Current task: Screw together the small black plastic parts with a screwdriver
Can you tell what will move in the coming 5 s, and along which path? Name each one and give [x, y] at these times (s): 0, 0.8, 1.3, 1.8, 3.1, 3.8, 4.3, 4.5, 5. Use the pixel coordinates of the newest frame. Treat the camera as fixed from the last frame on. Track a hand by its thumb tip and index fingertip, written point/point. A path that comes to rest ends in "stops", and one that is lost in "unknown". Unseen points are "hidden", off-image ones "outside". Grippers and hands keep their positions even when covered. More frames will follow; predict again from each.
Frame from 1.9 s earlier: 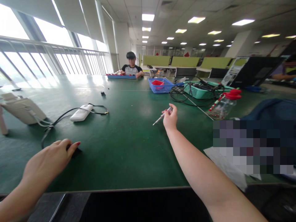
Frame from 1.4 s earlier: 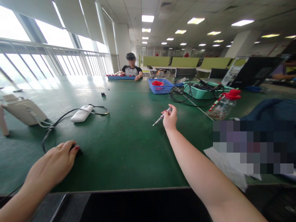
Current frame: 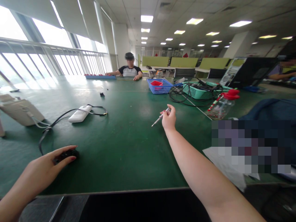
slim silver screwdriver: [161, 117] [161, 117] [161, 117] [161, 117] [161, 117] [160, 117] [153, 113] [153, 111] [158, 117]
black plastic housing: [70, 155] [72, 158] [71, 160] [72, 159] [75, 160] [80, 156] [144, 133] [144, 126] [145, 126]
left hand: [73, 154]/[73, 148] [70, 160]/[74, 150] [65, 156]/[68, 146] [58, 161]/[71, 146] [69, 162]/[82, 153] [81, 158]/[87, 150] [145, 135]/[146, 132] [146, 129]/[146, 123] [147, 129]/[148, 120]
right hand: [164, 111]/[167, 105] [164, 111]/[166, 105] [164, 111]/[166, 106] [164, 111]/[166, 106] [164, 111]/[166, 106] [163, 111]/[165, 105] [151, 115]/[149, 107] [151, 113]/[149, 106] [158, 113]/[161, 105]

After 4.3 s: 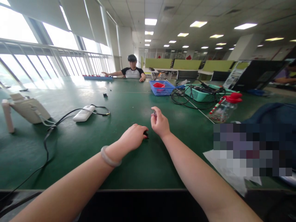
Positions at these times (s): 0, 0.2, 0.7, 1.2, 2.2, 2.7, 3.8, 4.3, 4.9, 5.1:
slim silver screwdriver: [154, 114] [154, 113] [159, 119] [156, 119] [156, 120] [155, 122] [155, 121] [152, 127] [157, 121] [156, 121]
black plastic housing: [145, 134] [145, 127] stops
left hand: [146, 136]/[147, 133] [147, 130]/[147, 124] [148, 130]/[149, 121] [148, 129]/[149, 125] stops
right hand: [152, 116]/[150, 108] [153, 115]/[151, 108] [159, 114]/[163, 107] [155, 117]/[160, 112] [153, 120]/[156, 114] [151, 122]/[152, 123] [152, 121]/[153, 122] [149, 126]/[149, 127] [154, 120]/[155, 121] [153, 121]/[153, 122]

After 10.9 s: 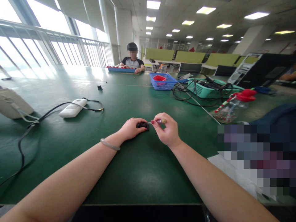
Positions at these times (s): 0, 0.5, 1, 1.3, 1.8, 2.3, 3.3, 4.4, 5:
slim silver screwdriver: [157, 121] [156, 123] [147, 133] [156, 122] stops
right hand: [153, 121]/[154, 124] [152, 122]/[153, 124] [145, 132]/[143, 133] [153, 121]/[154, 124] stops

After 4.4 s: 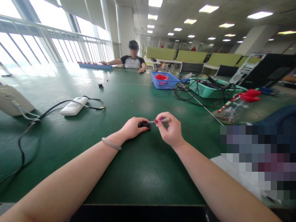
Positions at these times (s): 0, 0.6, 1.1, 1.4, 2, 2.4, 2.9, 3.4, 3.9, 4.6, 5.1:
slim silver screwdriver: [160, 121] [158, 122] [159, 123] [156, 126] [146, 141] [151, 135] [146, 142] [162, 119] [159, 119] [164, 116] [164, 117]
small black insert with metal contacts: hidden hidden hidden hidden hidden hidden [145, 124] [145, 121] [145, 120] [160, 123] [160, 123]
right hand: [156, 121]/[157, 122] [154, 122]/[156, 123] [154, 122]/[156, 124] [151, 126]/[153, 128] [141, 140]/[144, 139] [143, 137]/[146, 134] [140, 141]/[143, 139] [158, 118]/[161, 119] [155, 119]/[157, 119] [163, 113]/[167, 109] [166, 113]/[171, 105]

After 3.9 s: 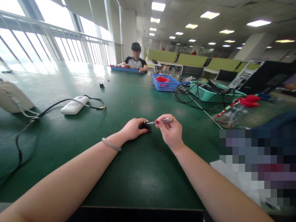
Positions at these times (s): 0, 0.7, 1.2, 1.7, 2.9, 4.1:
slim silver screwdriver: [160, 121] [165, 119] [165, 119] [160, 120] [156, 124] [178, 116]
small black insert with metal contacts: [146, 122] [161, 125] stops
left hand: [148, 130]/[149, 124] [147, 132]/[150, 119] [145, 130]/[150, 123] [145, 131]/[150, 122] [148, 133]/[151, 123] [141, 124]/[145, 121]
right hand: [157, 121]/[158, 121] [164, 115]/[168, 112] [167, 116]/[172, 108] [162, 118]/[163, 109] [157, 124]/[157, 115] [181, 113]/[188, 104]

